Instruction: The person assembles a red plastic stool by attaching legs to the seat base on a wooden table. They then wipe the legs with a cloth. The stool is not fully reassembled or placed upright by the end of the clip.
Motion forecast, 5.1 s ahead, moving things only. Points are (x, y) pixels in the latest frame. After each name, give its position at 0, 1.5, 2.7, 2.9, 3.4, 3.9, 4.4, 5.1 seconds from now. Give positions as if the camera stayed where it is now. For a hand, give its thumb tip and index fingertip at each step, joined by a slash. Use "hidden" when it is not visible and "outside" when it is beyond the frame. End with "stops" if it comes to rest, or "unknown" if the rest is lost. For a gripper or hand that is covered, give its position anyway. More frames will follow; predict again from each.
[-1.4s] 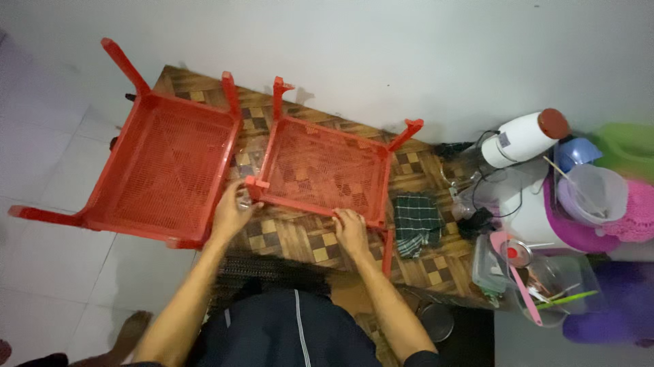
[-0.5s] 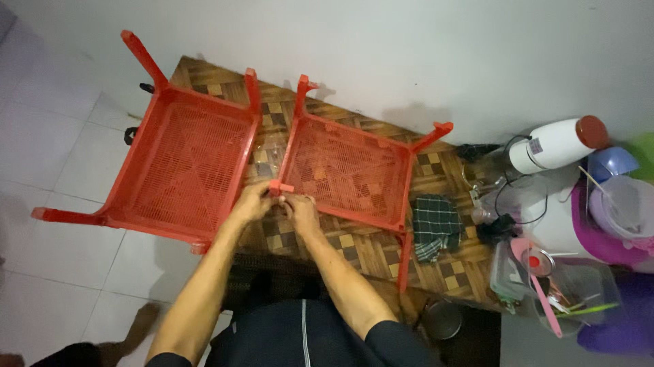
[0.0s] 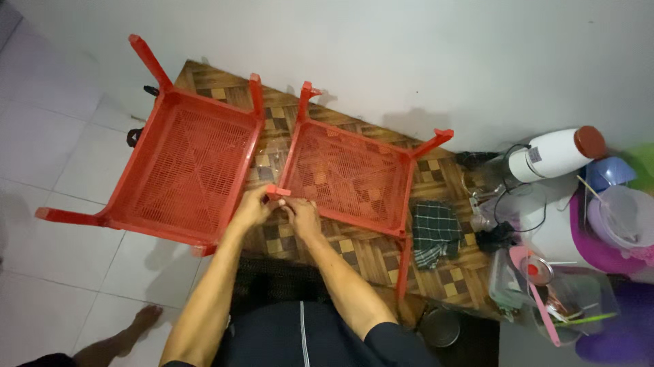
shallow red mesh tray: (347, 178) (349, 183) (334, 179) (335, 180) (335, 181) (326, 208) (328, 211) (317, 209)
red plastic leg: (273, 195) (395, 269) (400, 258) (409, 257) (406, 256) stops
red plastic leg: (430, 144) (430, 144) (430, 144) (430, 144) (430, 144) (430, 144) (430, 144) (411, 171)
left hand: (283, 202)/(281, 191) (348, 242)/(353, 222) (329, 223)/(332, 215) (327, 226)/(331, 217) (317, 222)/(330, 215) (308, 254)/(319, 245) (339, 235)/(338, 223) (389, 199)/(388, 174)
right hand: (284, 207)/(283, 199) (378, 286)/(387, 284) (385, 274)/(394, 273) (391, 254)/(399, 248) (382, 237)/(383, 230) (375, 269)/(375, 260) (394, 232)/(398, 223) (395, 176)/(401, 179)

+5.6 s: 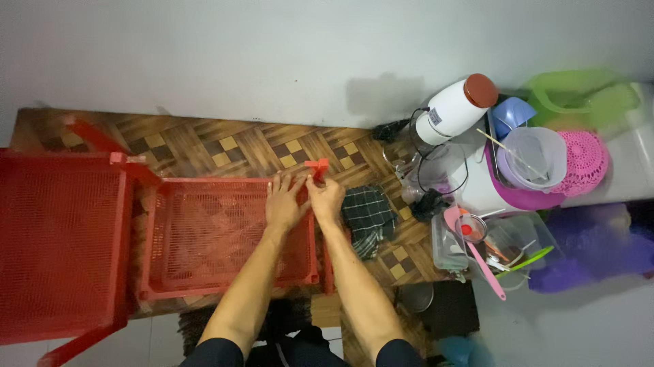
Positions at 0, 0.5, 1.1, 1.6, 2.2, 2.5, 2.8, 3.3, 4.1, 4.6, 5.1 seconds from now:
shallow red mesh tray: (231, 236) (231, 237) (229, 236) (226, 234) (225, 233) (228, 234) (224, 232) (229, 236) (235, 245) stops
red plastic leg: (319, 171) (316, 168) (312, 169) (311, 166) (312, 168) (335, 159) (346, 135) (340, 194) (362, 265) (374, 230) (379, 256)
dark green checked cloth: (369, 218) (369, 218) (369, 218) (369, 218) (369, 218) (369, 218) (369, 218) (369, 218) (369, 218) (373, 200) (374, 193)
left hand: (312, 202)/(304, 174) (308, 205)/(302, 176) (305, 204)/(300, 177) (309, 202)/(298, 177) (306, 204)/(298, 180) (309, 201)/(300, 174) (312, 198)/(299, 171) (299, 244)/(291, 220) (273, 299)/(271, 286) stops
right hand: (309, 176)/(315, 177) (308, 173)/(315, 165) (307, 174)/(314, 170) (302, 161)/(310, 165) (303, 162)/(306, 173) (323, 154)/(323, 155) (333, 126)/(339, 131) (328, 190)/(335, 188) (353, 263)/(361, 263) (364, 227)/(373, 227) (372, 260)/(380, 259)

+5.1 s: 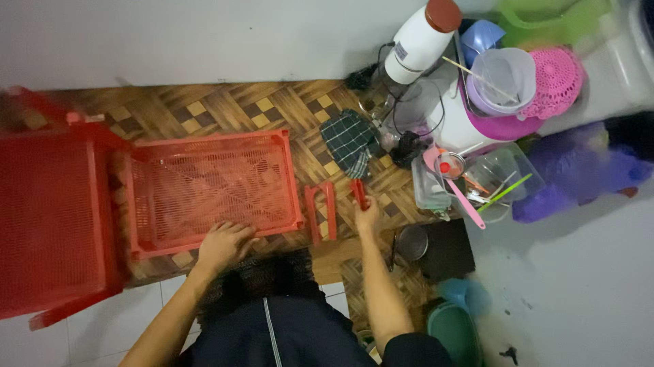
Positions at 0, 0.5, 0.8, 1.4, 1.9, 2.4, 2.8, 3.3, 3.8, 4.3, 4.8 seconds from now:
red plastic leg: (104, 136) (104, 136) (104, 136) (104, 136) (104, 136) (109, 124) (122, 127) stops
left hand: (255, 240)/(253, 229) (255, 239)/(252, 229) (258, 240)/(255, 230) (138, 211)/(117, 192) (136, 197)/(113, 183) (127, 135)/(108, 126) (131, 138)/(117, 135) stops
right hand: (355, 201)/(364, 200) (358, 204)/(369, 203) (357, 203)/(371, 199) (288, 197)/(295, 185) (277, 184)/(287, 168) (148, 167)/(142, 129) (140, 171)/(136, 134) (143, 172)/(134, 138) (145, 174)/(138, 137) (145, 172)/(133, 137) (150, 178)/(146, 139)

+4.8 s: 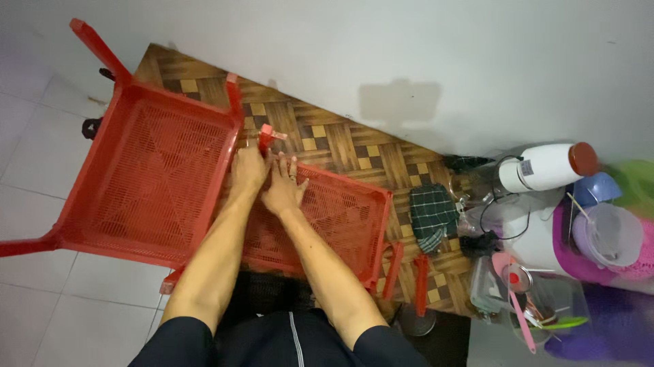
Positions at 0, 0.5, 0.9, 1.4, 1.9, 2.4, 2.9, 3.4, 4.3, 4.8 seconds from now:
shallow red mesh tray: (315, 223) (313, 225) (314, 225) (313, 223) (310, 227) (315, 226) (316, 231) (320, 240) (315, 237) (315, 235)
red plastic leg: (265, 141) (260, 145) (264, 144) (262, 145) (256, 145) (249, 124) (309, 195) (411, 271) (416, 277) (411, 283)
left hand: (269, 151)/(259, 147) (270, 157)/(255, 141) (271, 158)/(261, 155) (269, 157)/(260, 156) (268, 154)/(260, 152) (269, 145)/(258, 139) (307, 230)/(300, 216) (282, 244)/(272, 234) (268, 249)/(261, 238) (267, 251)/(263, 240)
right hand: (262, 191)/(275, 156) (261, 194)/(283, 156) (264, 195)/(288, 156) (261, 197)/(281, 156) (260, 197)/(278, 154) (258, 194)/(283, 155) (295, 211)/(302, 200) (397, 275)/(411, 271) (403, 284)/(411, 283) (399, 289)/(408, 286)

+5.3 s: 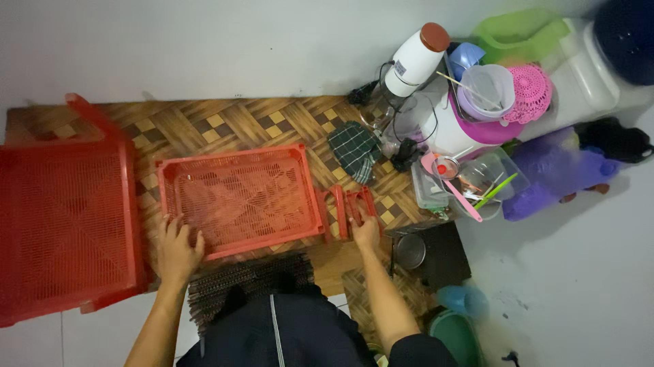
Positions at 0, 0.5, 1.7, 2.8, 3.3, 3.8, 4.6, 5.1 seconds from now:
shallow red mesh tray: (240, 201) (242, 203) (240, 193) (236, 185) (228, 189) stops
deep red mesh basket with legs: (63, 228) (63, 228) (63, 228) (63, 228) (63, 228) (57, 217) (53, 211) (50, 209)
left hand: (199, 233)/(189, 226) (197, 235)/(187, 228) (172, 232)/(156, 213) (165, 222)/(148, 207) (153, 297)/(151, 291) (137, 297)/(110, 283) (136, 289)/(122, 278) (128, 287)/(118, 279)
right hand: (351, 220)/(361, 209) (355, 213)/(367, 206) (308, 205)/(315, 189) (303, 197)/(319, 180) (263, 195)/(261, 185) (128, 302)/(113, 274) (110, 301)/(100, 284) (110, 298)/(101, 281)

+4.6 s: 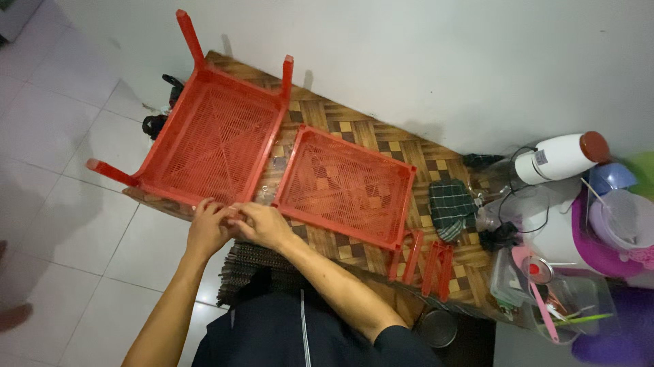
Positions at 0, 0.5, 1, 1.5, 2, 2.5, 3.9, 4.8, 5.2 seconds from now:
left hand: (235, 227)/(232, 213) (233, 222)/(230, 212) (234, 222)/(234, 210) (234, 220)/(232, 210) (235, 221)/(235, 212) (235, 219)/(232, 207) (237, 221)/(232, 204) (275, 212)/(266, 198) (273, 208)/(268, 196)
right hand: (234, 224)/(233, 207) (232, 221)/(231, 205) (234, 218)/(236, 207) (233, 221)/(235, 213) (232, 219)/(232, 204) (233, 217)/(235, 206) (236, 224)/(238, 203) (392, 248)/(401, 245) (387, 246)/(392, 243)

